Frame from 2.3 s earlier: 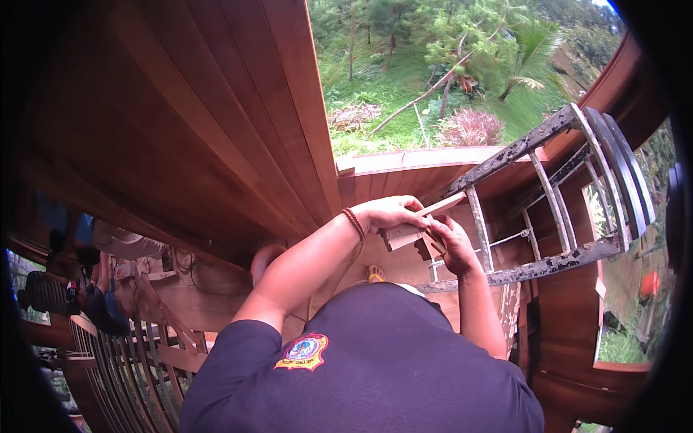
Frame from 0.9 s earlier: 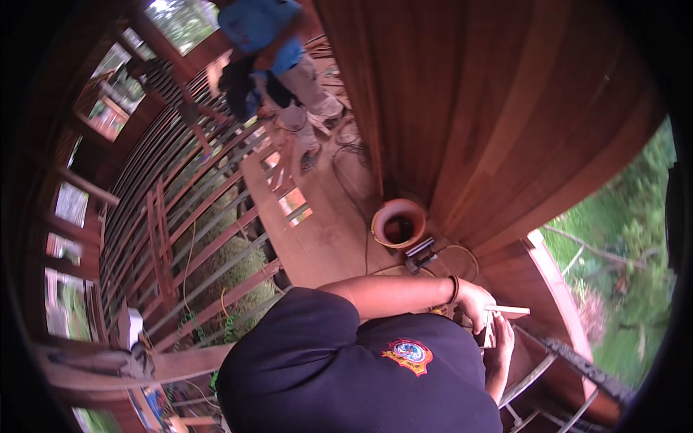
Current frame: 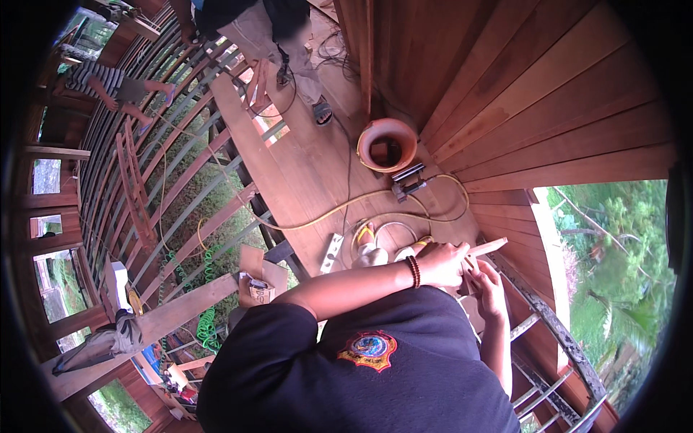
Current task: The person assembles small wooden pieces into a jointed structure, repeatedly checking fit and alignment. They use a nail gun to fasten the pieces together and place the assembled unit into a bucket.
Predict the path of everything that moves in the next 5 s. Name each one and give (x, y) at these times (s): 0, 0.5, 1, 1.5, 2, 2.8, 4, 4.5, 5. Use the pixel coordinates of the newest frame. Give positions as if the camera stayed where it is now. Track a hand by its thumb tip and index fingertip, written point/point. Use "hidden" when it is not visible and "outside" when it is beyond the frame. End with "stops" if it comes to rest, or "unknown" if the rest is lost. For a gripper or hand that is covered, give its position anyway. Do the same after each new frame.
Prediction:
jointed wooden slat piece: (476, 254) (454, 213) (443, 211) (439, 216) (411, 231) (430, 210) (359, 213) (318, 297) (329, 334)
carved wooden piece with holes: hidden (443, 235) (439, 238) (440, 246) (410, 260) (429, 243) (363, 231) hidden hidden
left hand: (455, 278)/(460, 253) (434, 244)/(440, 204) (428, 243)/(444, 214) (435, 253)/(435, 227) (411, 270)/(402, 245) (425, 253)/(425, 223) (376, 237)/(360, 218) (327, 291)/(318, 286) (333, 332)/(325, 326)
right hand: (475, 271)/(467, 261) (452, 244)/(447, 224) (442, 240)/(438, 223) (449, 255)/(438, 233) (433, 264)/(416, 253) (444, 247)/(428, 236) (490, 255)/(491, 256) (444, 193)/(447, 196) (383, 181)/(389, 182)

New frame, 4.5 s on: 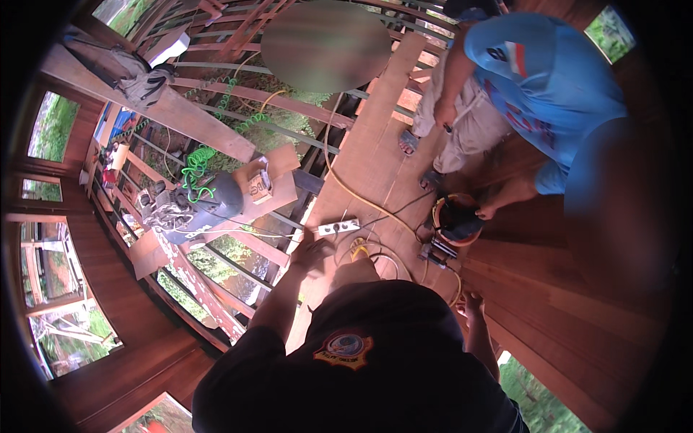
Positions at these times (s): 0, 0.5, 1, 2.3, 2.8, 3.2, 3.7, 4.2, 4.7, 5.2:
jointed wooden slat piece: (314, 249) (277, 276) (305, 196) (295, 61) (325, 23) (343, 9) outside outside outside outside
carved wooden piece with holes: hidden hidden hidden (301, 62) (326, 22) (344, 9) outside outside outside outside
left hand: (327, 253)/(322, 242) (282, 278)/(280, 267) (308, 198)/(300, 194) (305, 64)/(300, 63) (331, 24)/(324, 24) (351, 10)/(345, 11) outside outside outside outside
right hand: (463, 291)/(461, 294) (444, 239)/(445, 244) (439, 204)/(442, 210) (420, 111)/(424, 115) (441, 58)/(441, 64) (451, 28)/(450, 34) outside/(446, 0) (445, 24)/(447, 29) outside outside

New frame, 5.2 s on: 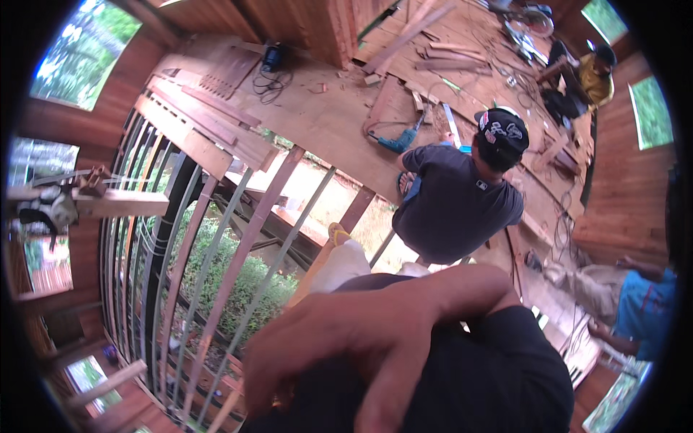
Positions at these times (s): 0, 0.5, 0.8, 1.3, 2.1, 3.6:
jointed wooden slat piece: (290, 303) (235, 223) (272, 155) (330, 61) (352, 87) (370, 70)
carved wooden piece with holes: (294, 299) (243, 220) (269, 162) (326, 67) hidden (376, 73)
small wooden block: hidden hidden hidden hidden (390, 102) (407, 73)
left hand: (307, 321)/(296, 316) (239, 227)/(232, 218) (273, 150)/(269, 139) (321, 70)/(326, 63) (349, 89)/(347, 85) (364, 77)/(366, 65)
right hand: outside/(282, 407) (87, 122)/(92, 121) (284, 46)/(286, 48) (335, 66)/(339, 79) (386, 102)/(395, 109) (378, 74)/(388, 78)

